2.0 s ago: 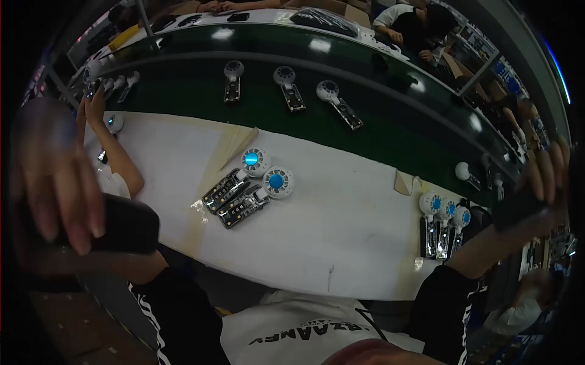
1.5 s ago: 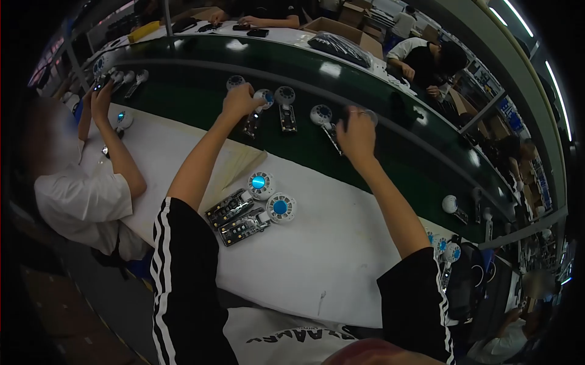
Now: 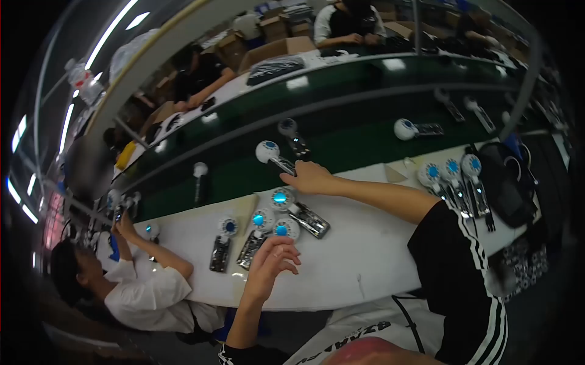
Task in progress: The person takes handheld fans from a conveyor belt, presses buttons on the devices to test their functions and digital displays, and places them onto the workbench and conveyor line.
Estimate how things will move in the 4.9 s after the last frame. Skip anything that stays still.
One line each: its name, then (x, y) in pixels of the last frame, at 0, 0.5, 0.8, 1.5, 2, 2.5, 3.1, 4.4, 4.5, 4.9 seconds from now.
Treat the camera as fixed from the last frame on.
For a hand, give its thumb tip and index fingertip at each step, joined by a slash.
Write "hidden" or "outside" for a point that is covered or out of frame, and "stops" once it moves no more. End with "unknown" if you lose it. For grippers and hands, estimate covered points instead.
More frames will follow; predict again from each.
white handheld fan with blue hub: (255, 237) (255, 237) (255, 237) (255, 237) (264, 227) (253, 217) (247, 217) (249, 224) stops
white handheld fan with blue hub: (282, 235) (282, 235) (282, 235) (282, 235) (278, 247) (270, 230) (266, 226) (266, 234) stops
white handheld fan with blue hub: (223, 245) (223, 245) (223, 245) (223, 245) (223, 245) (243, 239) (241, 240) (234, 238) stops
white handheld fan with blue hub: (298, 213) (298, 213) (298, 213) (298, 213) (298, 213) (295, 214) (286, 212) stops
white handheld fan with blue hub: (277, 159) (340, 209) (327, 210) (319, 216) (318, 217) (319, 216) (306, 219) (301, 219) stops
white handheld fan with blue hub: (418, 129) (418, 129) (388, 139) (342, 211) (340, 209) (341, 207) (328, 210) (323, 213) stops
white handheld fan with blue hub: (448, 104) (448, 104) (448, 104) (448, 104) (448, 104) (448, 104) (448, 104) (448, 104) (448, 104) (327, 134)
left hand: (279, 248)/(288, 242) (362, 219)/(359, 212) (351, 215)/(349, 209) (337, 236)/(314, 218) (288, 254)/(260, 230) (286, 234)/(255, 225) (267, 225)/(255, 222) (378, 171)/(377, 172) stops
right hand: (284, 179)/(300, 177) (389, 178)/(390, 160) (403, 145)/(404, 129) (347, 227)/(369, 219) (337, 234)/(362, 213) (335, 234)/(354, 209) (330, 236)/(339, 208) (360, 133)/(375, 125) (350, 137)/(366, 129) (330, 136)/(342, 133)

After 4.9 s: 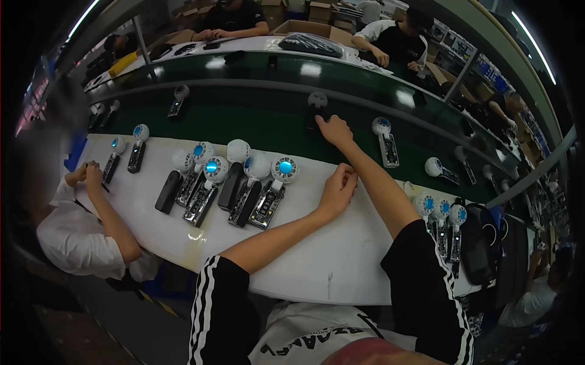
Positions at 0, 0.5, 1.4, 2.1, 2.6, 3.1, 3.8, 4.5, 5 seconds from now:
white handheld fan with blue hub: (316, 110) (298, 111) (304, 177) (311, 186) stops
white handheld fan with blue hub: (385, 141) (385, 141) (385, 141) (335, 157) (340, 178) stops
white handheld fan with blue hub: (441, 171) (441, 171) (441, 171) (441, 171) (373, 147) (366, 195) (368, 186) (438, 183) (444, 182)
white handheld fan with blue hub: (465, 163) (465, 163) (465, 163) (465, 163) (465, 163) (465, 163) (385, 142) (399, 203) (399, 200)
left hand: (354, 174)/(354, 176) (351, 174)/(352, 174) (378, 264)/(378, 260) (377, 262)/(377, 258) (388, 239)/(386, 236) (387, 218)/(379, 209) (377, 208)/(373, 203) stops
right hand: (318, 121)/(331, 124) (298, 127)/(309, 135) (311, 185)/(329, 182) (339, 177)/(356, 184) (384, 164)/(393, 155) (397, 173)/(400, 182) (385, 153)/(386, 158) (394, 225)/(394, 201) (393, 224)/(392, 201)

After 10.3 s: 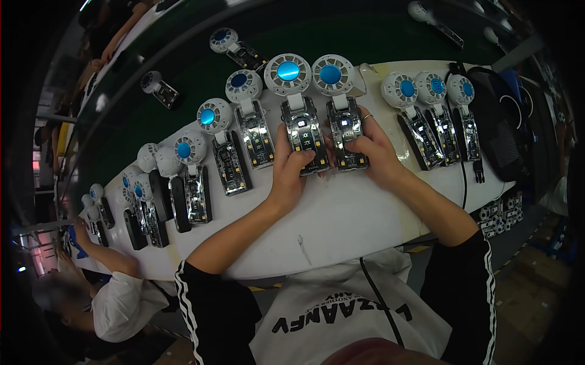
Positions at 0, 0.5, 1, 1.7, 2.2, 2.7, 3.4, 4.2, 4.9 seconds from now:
white handheld fan with blue hub: (298, 112) (295, 119) outside (98, 126) (97, 150) stops
white handheld fan with blue hub: (342, 111) (343, 119) outside (168, 55) (155, 72) stops
white handheld fan with blue hub: (160, 89) (160, 89) (160, 89) (160, 89) (138, 117) (142, 111) (278, 104) (291, 128) (292, 125)
white handheld fan with blue hub: (237, 49) (237, 49) (237, 49) (237, 49) (144, 103) (160, 66) (313, 94) stops
left hand: (309, 154)/(310, 126) (310, 156)/(305, 121) (149, 255)/(153, 206) (137, 80)/(132, 81) (128, 122)/(129, 132) (103, 142)/(116, 137) (267, 152)/(265, 128) (298, 166)/(286, 140) (299, 166)/(288, 139)
right hand: (351, 146)/(340, 107) (353, 154)/(340, 108) (356, 172)/(343, 129) (214, 24)/(236, 13) (154, 118)/(166, 97) (195, 63)/(198, 68) (325, 121)/(318, 94) (329, 124)/(324, 92) (327, 125)/(319, 98)

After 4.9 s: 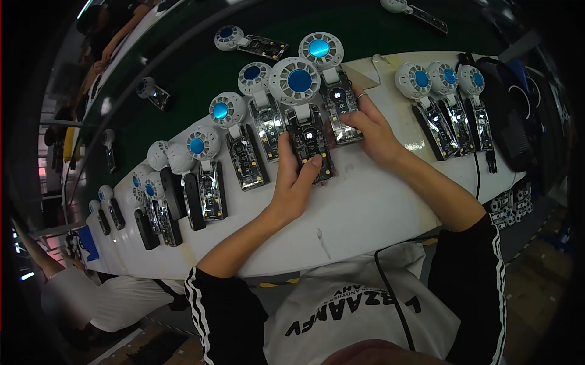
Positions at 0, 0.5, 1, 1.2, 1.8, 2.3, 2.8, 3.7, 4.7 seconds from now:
white handheld fan with blue hub: (303, 119) (305, 119) (304, 118) (304, 119) (231, 164) outside (181, 64) (144, 111) (144, 111)
white handheld fan with blue hub: (332, 86) (330, 87) (331, 85) (332, 84) (394, 90) (261, 52) (213, 49) (178, 61) (178, 61)
white handheld fan with blue hub: (250, 43) (250, 43) (250, 43) (250, 43) (250, 43) (250, 43) (250, 43) (102, 145) (274, 206)
white handheld fan with blue hub: (414, 13) (414, 13) (414, 13) (414, 13) (414, 13) (414, 13) (414, 13) (302, 60) (312, 145)
white handheld fan with blue hub: hidden hidden (498, 26) (498, 26) (498, 26) (498, 26) (498, 26) (498, 26) (392, 1)
left hand: (317, 158)/(304, 131) (316, 158)/(305, 132) (315, 166)/(305, 130) (314, 166)/(303, 129) (272, 188)/(257, 153) (65, 252)/(53, 209) (183, 49)/(161, 54) (136, 136)/(133, 142) (278, 239)/(251, 227)
right hand: (343, 116)/(333, 89) (343, 118)/(336, 86) (347, 121)/(337, 84) (346, 122)/(337, 83) (369, 59)/(360, 63) unknown

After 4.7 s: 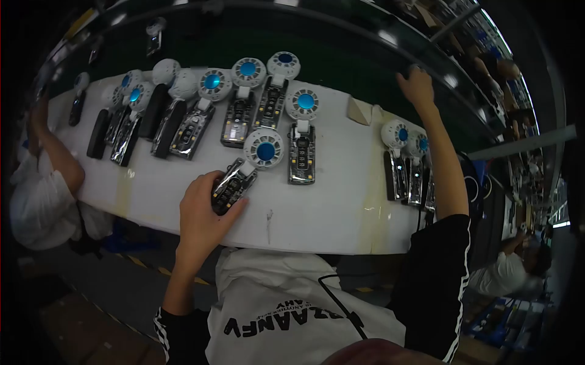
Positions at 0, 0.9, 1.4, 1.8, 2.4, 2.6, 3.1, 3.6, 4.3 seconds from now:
white handheld fan with blue hub: (247, 171) (262, 92) (283, 107) (288, 113) (291, 111) (285, 113) stops
white handheld fan with blue hub: (417, 77) (346, 93) (352, 105) (342, 105) (341, 103) (343, 104) stops
left hand: (239, 199)/(219, 176) (265, 119)/(271, 101) (279, 144)/(279, 112) (275, 150)/(271, 112) (279, 150)/(273, 111) (276, 150)/(274, 116) (281, 148)/(282, 118) (275, 149)/(274, 117) (275, 149)/(274, 116)
right hand: (398, 77)/(411, 78) (355, 113)/(346, 101) (345, 136)/(349, 111) (344, 136)/(344, 114) (345, 134)/(346, 112) (342, 137)/(346, 112) (341, 139)/(347, 111) unknown

